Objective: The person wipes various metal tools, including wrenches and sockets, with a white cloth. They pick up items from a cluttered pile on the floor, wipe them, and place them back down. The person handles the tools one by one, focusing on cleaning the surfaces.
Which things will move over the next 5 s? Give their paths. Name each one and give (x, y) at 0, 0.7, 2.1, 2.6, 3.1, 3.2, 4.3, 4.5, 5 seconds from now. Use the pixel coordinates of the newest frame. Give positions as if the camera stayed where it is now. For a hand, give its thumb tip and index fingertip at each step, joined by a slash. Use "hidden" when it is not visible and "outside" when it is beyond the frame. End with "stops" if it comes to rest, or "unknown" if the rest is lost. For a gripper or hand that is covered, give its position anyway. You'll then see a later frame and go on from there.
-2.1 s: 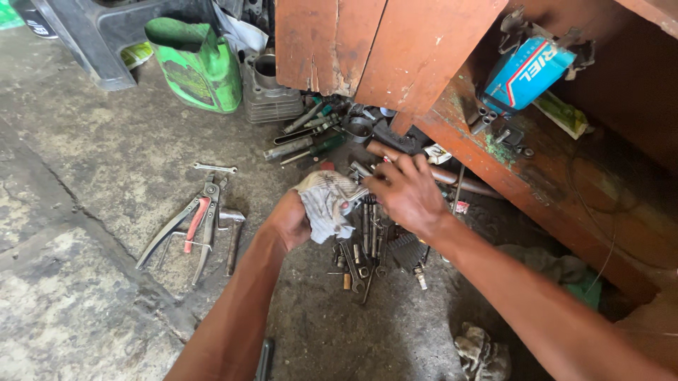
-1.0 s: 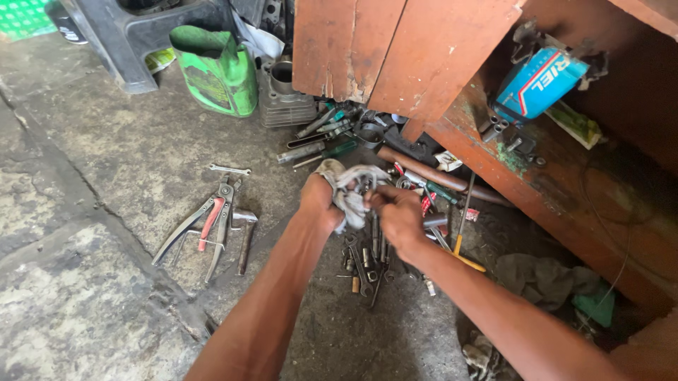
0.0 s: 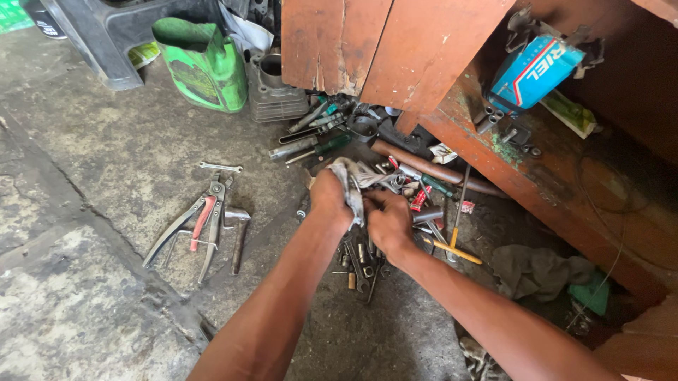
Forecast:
white cloth rag: (352, 183) (353, 181) (343, 201) (346, 202) (366, 204) (374, 211) (368, 211) (371, 216) (353, 220)
large L-shaped hex key: hidden (369, 190) hidden hidden (364, 170) (370, 172) (382, 164) (384, 166) (417, 151)
left hand: (338, 170)/(348, 164) (345, 176)/(345, 168) (344, 183)/(355, 182) (345, 185)/(360, 184) (363, 180)/(377, 179) (370, 187)/(384, 187) (371, 188)/(383, 191) (371, 197)/(386, 197) (348, 190)/(360, 194)
right hand: (367, 203)/(363, 196) (368, 199)/(361, 197) (354, 203)/(354, 201) (356, 181)/(357, 169) (370, 165)/(367, 161) (378, 157)/(375, 153) (398, 148)/(400, 145) (397, 151)/(399, 147) (436, 136)/(435, 132)

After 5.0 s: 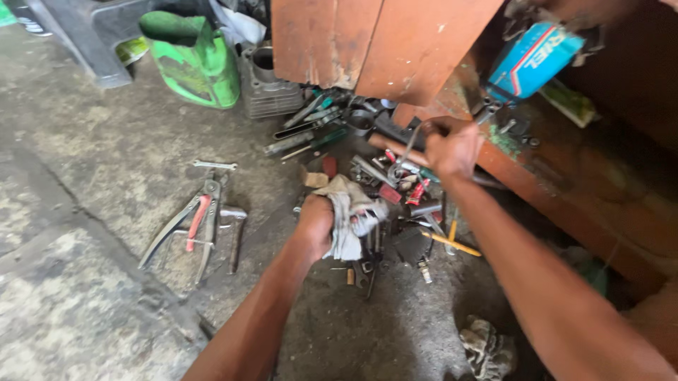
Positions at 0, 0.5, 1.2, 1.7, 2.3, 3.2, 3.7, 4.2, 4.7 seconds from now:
white cloth rag: (349, 215) (369, 204) (379, 215) (367, 214) (348, 218) (373, 219) (348, 215) (372, 219) (350, 212)
large L-shaped hex key: (411, 142) (385, 151) (383, 164) (382, 167) (418, 155) (391, 180) hidden hidden hidden
left hand: (342, 184)/(354, 188) (369, 182)/(380, 187) (373, 197)/(382, 188) (364, 198)/(373, 193) (347, 190)/(356, 194) (374, 208)/(385, 208) (353, 194)/(366, 195) (373, 207)/(384, 208) (354, 182)/(367, 193)
right hand: (431, 126)/(429, 121) (399, 133)/(403, 130) (379, 138)/(378, 157) (380, 138)/(381, 156) (421, 129)/(418, 147) (387, 141)/(400, 152) (399, 132)/(411, 146) (385, 148)/(395, 155) (405, 130)/(419, 144)

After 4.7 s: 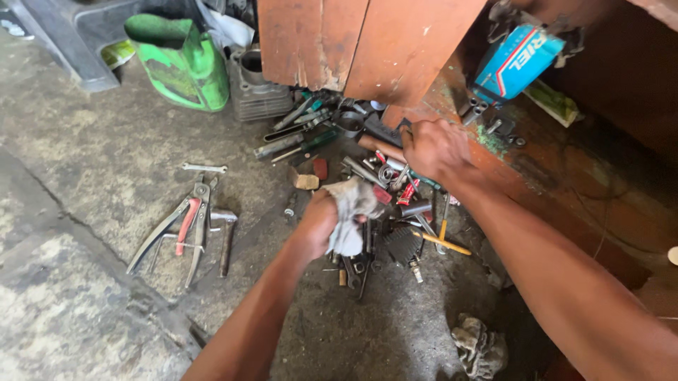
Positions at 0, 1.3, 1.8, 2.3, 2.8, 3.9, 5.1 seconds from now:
white cloth rag: (350, 212) (326, 228) (336, 242) (321, 263) (321, 259) (295, 210) (293, 197)
large L-shaped hex key: hidden hidden (302, 204) (298, 206) (302, 208) (117, 210) (117, 210)
left hand: (354, 182)/(367, 193) (317, 200)/(328, 216) (333, 211)/(350, 215) (324, 240)/(335, 250) (325, 234)/(339, 245) (301, 194)/(312, 203) (299, 165)/(314, 168)
right hand: (405, 130)/(419, 145) (424, 153)/(436, 156) (289, 171)/(295, 172) (318, 205)/(314, 196) (322, 198)/(318, 192) (363, 195)/(377, 187) (471, 208)/(470, 197)

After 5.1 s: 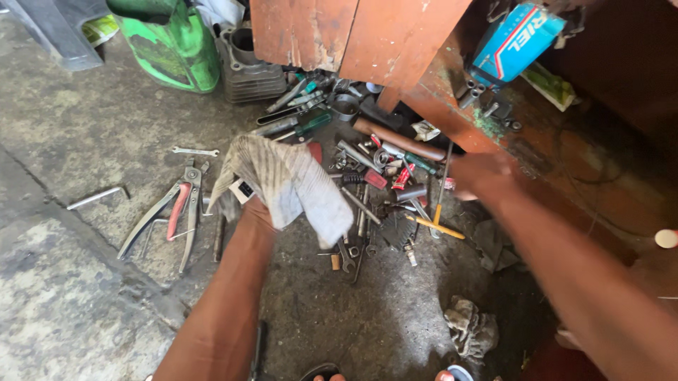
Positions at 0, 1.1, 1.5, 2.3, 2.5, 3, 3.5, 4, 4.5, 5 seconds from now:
white cloth rag: (284, 182) (328, 180) (327, 182) (300, 162) (295, 163) (303, 168) (325, 169) (343, 147) (362, 155) (373, 157)
long steel socket: (360, 205) (348, 131) hidden hidden hidden hidden hidden hidden hidden hidden
left hand: (289, 149)/(305, 152) (316, 160)/(329, 167) (318, 147)/(333, 159) (286, 144)/(299, 140) (272, 140)/(295, 135) (284, 139)/(297, 130) (305, 133)/(330, 129) (323, 123)/(339, 117) (337, 150)/(336, 149) (342, 150)/(339, 140)
right hand: (463, 191)/(462, 181) (353, 155)/(362, 160) (344, 172)/(343, 177) (333, 182)/(348, 174) (336, 176)/(347, 180) (339, 185)/(359, 188) (358, 186)/(375, 185) (366, 164)/(369, 174) (387, 172)/(392, 167) (404, 170)/(405, 171)

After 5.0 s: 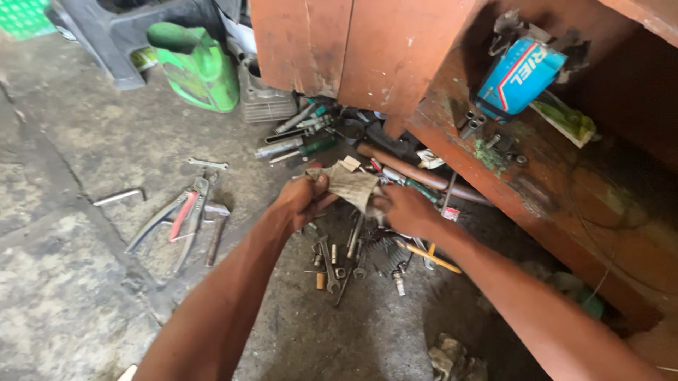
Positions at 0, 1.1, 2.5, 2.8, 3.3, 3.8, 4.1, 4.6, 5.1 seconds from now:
white cloth rag: (350, 185) (364, 187) (366, 213) (371, 215) (383, 229) (385, 231) (381, 241) (368, 236) (439, 225)
long steel socket: hidden hidden hidden hidden (369, 205) (366, 209) (366, 211) (361, 206) (296, 209)
left hand: (323, 177)/(323, 167) (334, 175)/(334, 194) (349, 218)/(347, 206) (354, 214)/(349, 208) (355, 202)/(356, 201) (355, 218)/(349, 211) (349, 219)/(353, 199) (339, 216)/(337, 209) (197, 187)/(186, 199)
right hand: (374, 201)/(379, 202) (394, 195)/(407, 195) (371, 215)/(379, 209) (374, 212)/(381, 207) (402, 212)/(406, 221) (370, 213)/(375, 211) (368, 220)/(372, 220) (375, 215)/(389, 221) (445, 203)/(455, 184)

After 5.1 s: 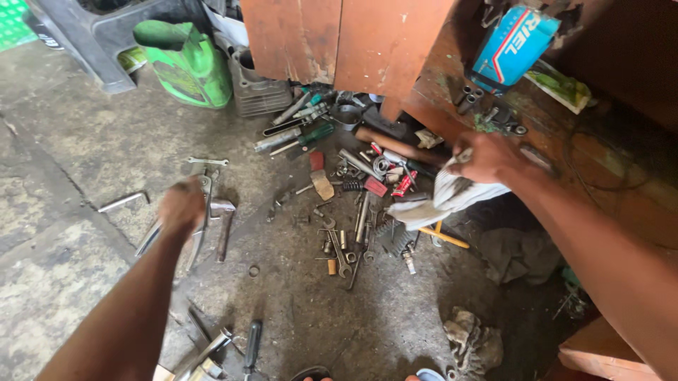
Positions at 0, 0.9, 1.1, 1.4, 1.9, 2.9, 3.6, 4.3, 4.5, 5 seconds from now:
white cloth rag: (445, 196) (420, 195) (416, 197) (418, 188) (434, 169) (424, 175) (408, 175) (410, 181) (413, 186) (402, 197)
long steel socket: (301, 192) (189, 205) stops
steel extension bar: (362, 217) (362, 217) (362, 217) hidden hidden (377, 162) hidden hidden (396, 186) (383, 182)
left hand: (199, 178)/(188, 191) (338, 197)/(328, 191) (368, 203)/(352, 191) (369, 208)/(363, 196) (365, 203)/(356, 194) (374, 157)/(372, 164) (361, 176)/(353, 186) (386, 162)/(400, 189) (408, 184)/(408, 193) (381, 181)/(392, 191)
right hand: (450, 174)/(459, 154) (423, 181)/(421, 173) (419, 176)/(432, 177) (425, 152)/(425, 164) (455, 114)/(431, 123) (430, 132)/(399, 151) (409, 150)/(394, 168) (407, 151)/(392, 166) (410, 158)/(399, 171) (418, 158)/(400, 174)

